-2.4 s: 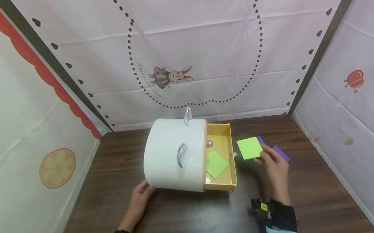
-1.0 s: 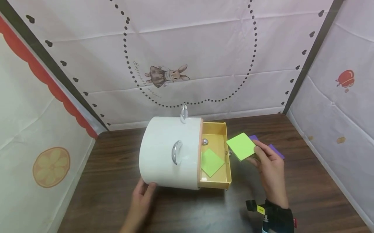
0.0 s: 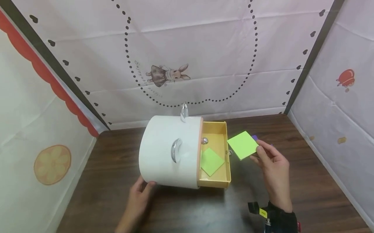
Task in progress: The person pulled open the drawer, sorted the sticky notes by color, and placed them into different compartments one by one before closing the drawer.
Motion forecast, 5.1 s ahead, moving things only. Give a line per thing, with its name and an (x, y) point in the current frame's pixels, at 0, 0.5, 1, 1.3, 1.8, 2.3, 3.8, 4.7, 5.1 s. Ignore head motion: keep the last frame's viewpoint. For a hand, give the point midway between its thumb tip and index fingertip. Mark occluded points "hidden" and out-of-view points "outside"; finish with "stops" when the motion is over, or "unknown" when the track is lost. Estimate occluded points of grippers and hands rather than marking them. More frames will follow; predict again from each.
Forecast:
green sticky note pad: (243, 145) (242, 145) (241, 144) (238, 141) (237, 149) (237, 147) (231, 148) (227, 149) (226, 149)
right hand: (249, 144) (248, 144) (247, 144) (243, 141) (243, 149) (242, 147) (237, 147) (233, 147) (231, 147)

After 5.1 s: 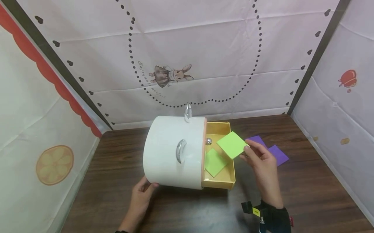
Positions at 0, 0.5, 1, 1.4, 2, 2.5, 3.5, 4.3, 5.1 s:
green sticky note pad: (232, 145) (229, 145) (224, 147) (219, 155) (216, 152) (213, 153) (206, 166) stops
right hand: (237, 143) (235, 143) (231, 144) (229, 147) (226, 147) (223, 147) (221, 149) (225, 148) (227, 153)

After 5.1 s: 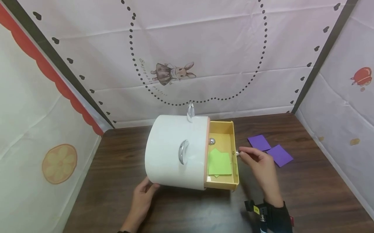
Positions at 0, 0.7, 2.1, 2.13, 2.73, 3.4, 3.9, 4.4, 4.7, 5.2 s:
yellow drawer: (223, 155) (218, 155) (216, 154) (215, 154) (214, 154) (213, 155) (211, 154) stops
right hand: (232, 150) (226, 150) (221, 150) (221, 150) (218, 150) (216, 151) (213, 151) (212, 152) (211, 152) (208, 153)

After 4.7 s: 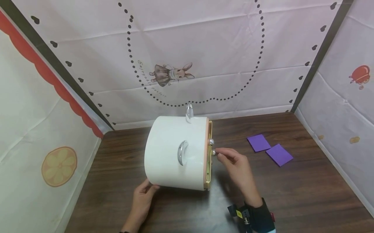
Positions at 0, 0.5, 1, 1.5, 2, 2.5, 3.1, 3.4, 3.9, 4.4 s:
right hand: (210, 152) (208, 153) (205, 153) (205, 153) (206, 154) (204, 156) (203, 156) (203, 155) (205, 156) (206, 160)

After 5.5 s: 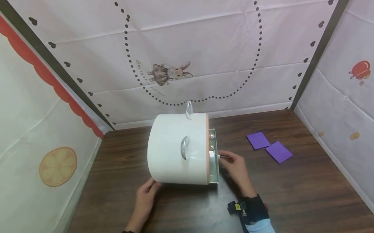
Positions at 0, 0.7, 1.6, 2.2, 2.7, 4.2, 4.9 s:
pale green drawer: (214, 157) (217, 157) (219, 157) stops
purple sticky note pad: (279, 152) (279, 152) (279, 152) (279, 152) (279, 152) (266, 155) (267, 157)
right hand: (211, 155) (217, 154) (222, 156) (222, 155) (223, 155) (263, 151) (264, 156)

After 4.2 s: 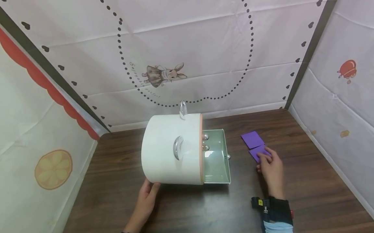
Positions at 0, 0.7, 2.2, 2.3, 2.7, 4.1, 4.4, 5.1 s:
purple sticky note pad: (260, 154) (260, 156) (258, 151) (257, 151) (252, 151) (241, 150) (236, 152) (236, 152)
right hand: (257, 151) (258, 156) (259, 149) (258, 148) (253, 148) (241, 146) (237, 147) (239, 150)

